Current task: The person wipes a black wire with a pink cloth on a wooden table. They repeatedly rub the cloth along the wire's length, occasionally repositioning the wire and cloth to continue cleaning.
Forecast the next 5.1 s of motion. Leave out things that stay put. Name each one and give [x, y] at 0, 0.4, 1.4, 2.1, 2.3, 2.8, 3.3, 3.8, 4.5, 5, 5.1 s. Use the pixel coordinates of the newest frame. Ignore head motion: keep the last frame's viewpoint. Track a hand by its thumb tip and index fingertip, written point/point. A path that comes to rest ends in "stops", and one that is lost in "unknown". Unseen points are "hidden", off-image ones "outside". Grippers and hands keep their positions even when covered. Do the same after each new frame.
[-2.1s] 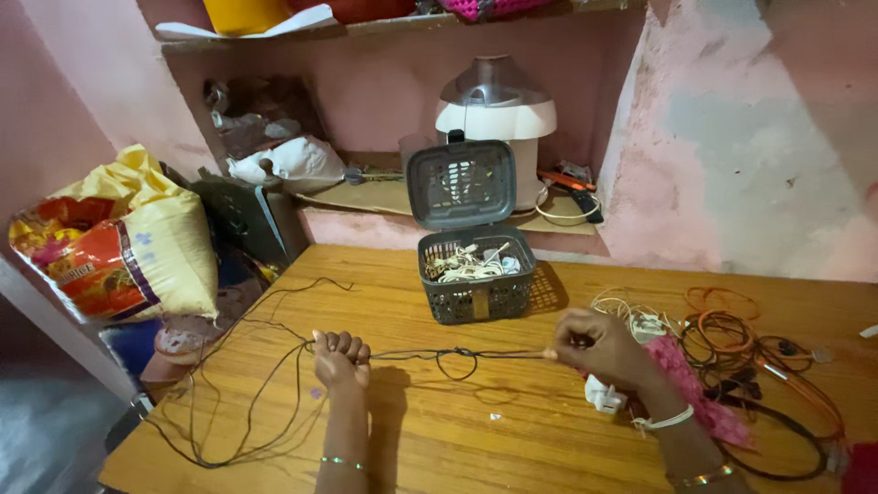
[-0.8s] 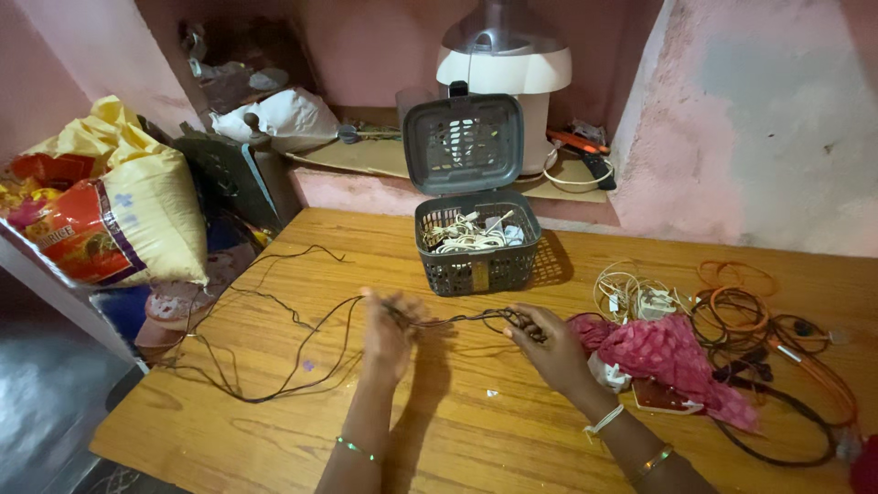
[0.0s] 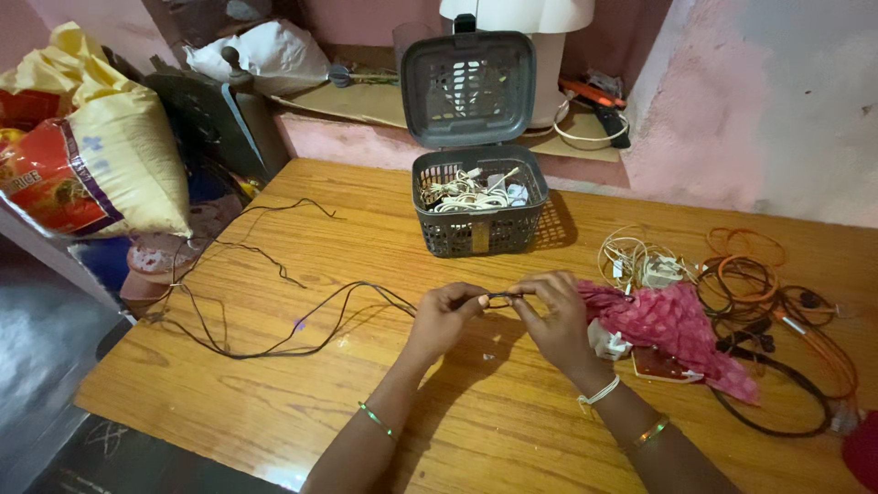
long thin black wire: [391, 294] [384, 318] [363, 341] [361, 347] [361, 348] [473, 297] [479, 302] [478, 313] [489, 308] stops
left hand: [485, 299]/[487, 297] [485, 293]/[488, 296] [485, 312]/[480, 301] [473, 305]/[468, 301] [478, 309]/[472, 306] [468, 306]/[463, 306] [473, 305]/[473, 308] [478, 301]/[478, 303] [482, 315]/[475, 309] [487, 320]/[489, 302] [480, 317]/[489, 285]
right hand: [512, 303]/[516, 290] [515, 304]/[520, 298] [507, 302]/[506, 290] [513, 301]/[512, 279] [498, 312]/[501, 298] [549, 273]/[547, 276] [535, 291]/[532, 280] [576, 288]/[574, 256] [540, 298]/[542, 282] [508, 322]/[506, 282] [502, 323]/[500, 277]

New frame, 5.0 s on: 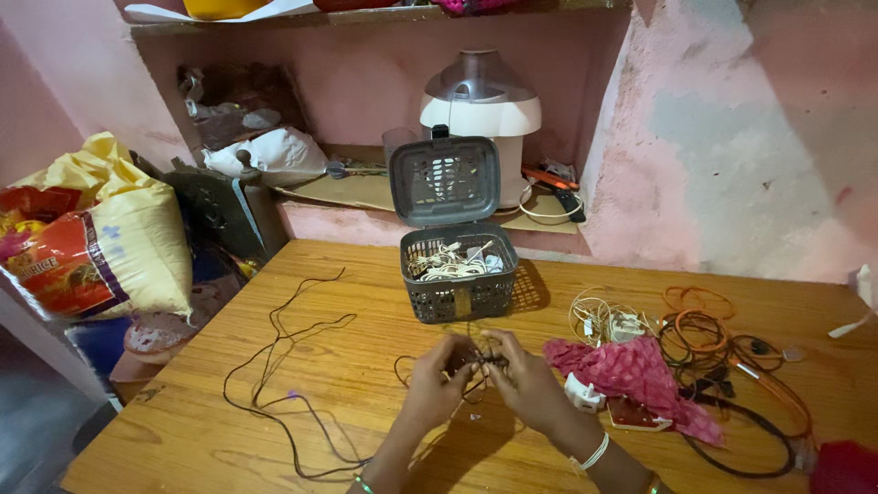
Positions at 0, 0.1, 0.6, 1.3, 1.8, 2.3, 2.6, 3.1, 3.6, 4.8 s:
long thin black wire: [476, 360] [476, 362] [480, 364] [477, 366] [474, 345] [470, 352] [450, 359] [478, 386] [481, 372] [511, 335]
left hand: [473, 370]/[474, 354] [466, 366]/[472, 337] [474, 361]/[471, 355] [471, 370]/[473, 374] [450, 348]/[450, 342] [441, 344]/[445, 342] [408, 327]/[418, 333] [461, 402]/[458, 367] [449, 387]/[448, 383] [448, 359]/[444, 353]
right hand: [490, 370]/[486, 335] [485, 370]/[481, 329] [503, 362]/[494, 349] [501, 382]/[490, 358] [514, 344]/[512, 340] [584, 316]/[566, 331] [599, 303]/[589, 326] [770, 303]/[741, 311] [705, 284]/[703, 291] [620, 290]/[626, 312]

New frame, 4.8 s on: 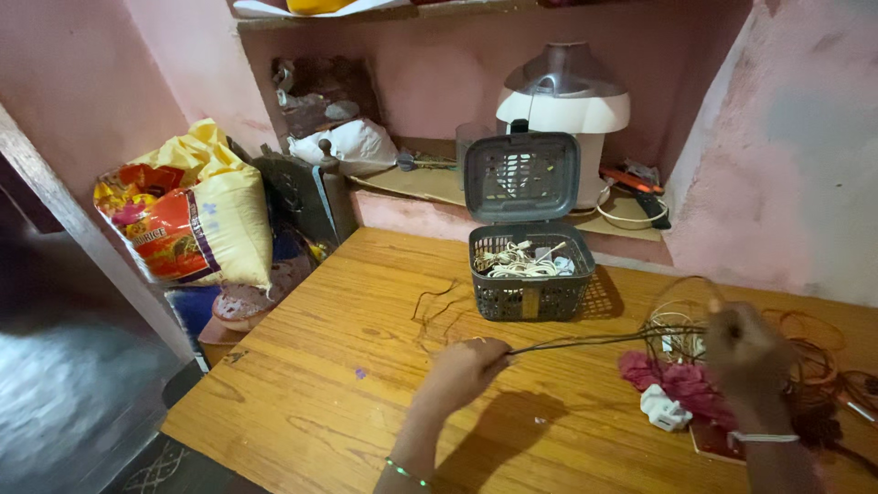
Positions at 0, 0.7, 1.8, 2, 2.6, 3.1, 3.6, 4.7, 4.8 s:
long thin black wire: [583, 342] [621, 326] [610, 324] [614, 325] [617, 335] [645, 309] [637, 316] [497, 349] [493, 345]
left hand: [516, 359]/[510, 352] [538, 361]/[535, 357] [480, 362]/[487, 366] [478, 380]/[485, 373] [451, 368]/[456, 369] [393, 307]/[397, 312] [507, 340]/[524, 340] [318, 336]/[326, 330] [302, 335]/[313, 328]
right hand: [714, 307]/[718, 332] [541, 368]/[544, 325] [645, 336]/[649, 331] [653, 340]/[656, 328] [662, 344]/[667, 331] [643, 334]/[643, 324] [536, 394]/[536, 384] [622, 364]/[631, 354] [631, 361]/[638, 350]

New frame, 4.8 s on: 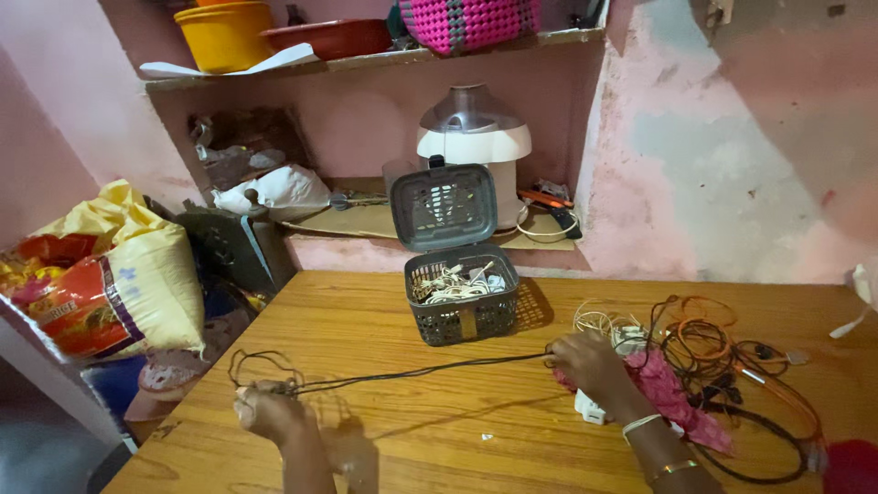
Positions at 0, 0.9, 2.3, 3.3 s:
long thin black wire: [432, 368] [360, 313] [418, 360] [398, 402]
left hand: [240, 393]/[251, 384] [246, 388]/[253, 389] [392, 356]/[408, 363] [238, 398]/[254, 402]
right hand: [554, 360]/[558, 349] [524, 293]/[531, 295] [434, 378]/[426, 340] [567, 387]/[578, 400]

